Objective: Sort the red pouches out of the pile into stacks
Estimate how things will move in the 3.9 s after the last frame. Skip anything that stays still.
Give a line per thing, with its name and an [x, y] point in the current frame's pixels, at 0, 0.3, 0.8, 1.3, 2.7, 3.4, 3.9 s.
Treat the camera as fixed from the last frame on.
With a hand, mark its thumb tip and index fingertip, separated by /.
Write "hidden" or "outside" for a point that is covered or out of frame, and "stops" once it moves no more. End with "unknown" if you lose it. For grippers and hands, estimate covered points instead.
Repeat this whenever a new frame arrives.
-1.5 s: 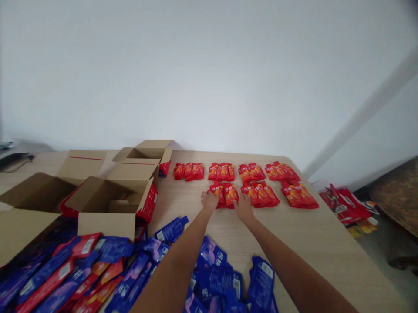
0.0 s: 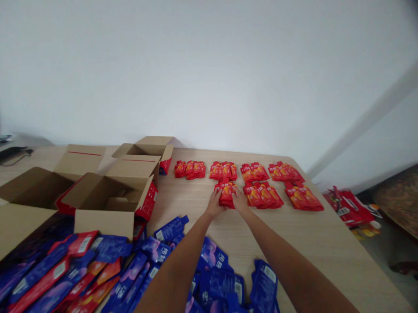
left hand: [226, 211]/[222, 190] [224, 210]/[221, 189] [215, 206]/[211, 197] outside outside outside/[104, 284] outside/[100, 304]
right hand: [234, 194]/[234, 188] [236, 194]/[235, 189] [243, 213]/[244, 203] outside unknown

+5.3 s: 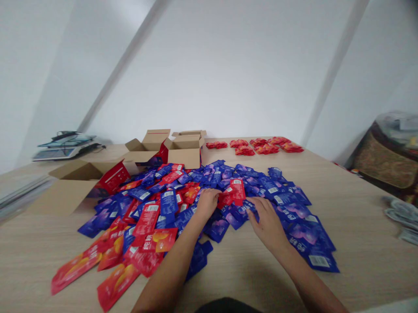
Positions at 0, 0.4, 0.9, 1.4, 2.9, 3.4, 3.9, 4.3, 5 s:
bunch of red pouches: [225, 198] [231, 216] [223, 221] [218, 226] [221, 228] [223, 231] [228, 230] [233, 236] [227, 228]
red pouch: [236, 191] [235, 192] [235, 192] [233, 193] [227, 210] hidden hidden hidden hidden
red pouch: hidden [261, 216] [261, 216] [261, 216] [261, 216] [261, 216] [267, 203] [238, 236] hidden
left hand: [217, 195]/[224, 194] [225, 205]/[222, 206] [223, 206]/[225, 202] [215, 204]/[218, 206] [210, 202]/[219, 203] [216, 205]/[220, 207] [218, 205]/[225, 207] [225, 209]/[230, 213] [221, 206]/[223, 206]
right hand: [249, 210]/[245, 199] [235, 216]/[233, 218] [224, 226]/[225, 235] [247, 199]/[235, 193] [229, 198]/[230, 207] [234, 218]/[233, 223] [282, 214]/[279, 210] [241, 212]/[236, 216] [225, 222]/[226, 203]

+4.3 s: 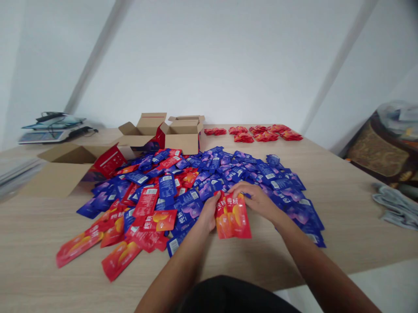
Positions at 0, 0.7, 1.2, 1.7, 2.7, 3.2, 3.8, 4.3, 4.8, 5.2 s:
bunch of red pouches: [231, 217] [225, 210] [232, 212] [231, 206] [228, 203] [229, 210] [230, 201] [235, 198] stops
red pouch: hidden [189, 178] [189, 178] [189, 178] [189, 178] [189, 178] [191, 176] [198, 170] [214, 174] [217, 170]
left hand: [223, 193]/[228, 196] [219, 190]/[221, 190] [231, 189]/[233, 182] [228, 176]/[228, 177] [239, 197]/[233, 176] [231, 188]/[228, 183] [193, 182]/[186, 177] [196, 183]/[200, 172] [210, 185]/[214, 171] [213, 172]/[218, 170]
right hand: [239, 195]/[234, 199] [223, 204]/[224, 187] [230, 206]/[224, 203] [230, 203]/[221, 205] [230, 208]/[221, 205] [225, 213]/[221, 207] [226, 203]/[224, 202] [231, 199]/[229, 197] stops

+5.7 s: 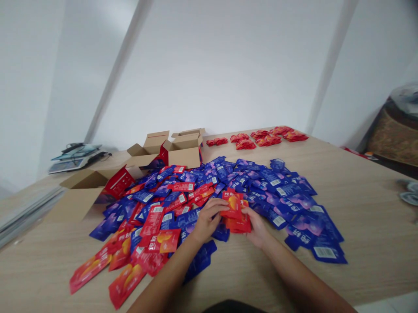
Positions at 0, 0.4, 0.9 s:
bunch of red pouches: [238, 217] [236, 220] [233, 226]
red pouch: [231, 206] [232, 196] [230, 203]
left hand: [224, 212]/[231, 211] [226, 206]/[229, 201] [230, 209]/[230, 197]
right hand: [240, 208]/[233, 208] [231, 218]/[230, 209] [228, 227]/[228, 212]

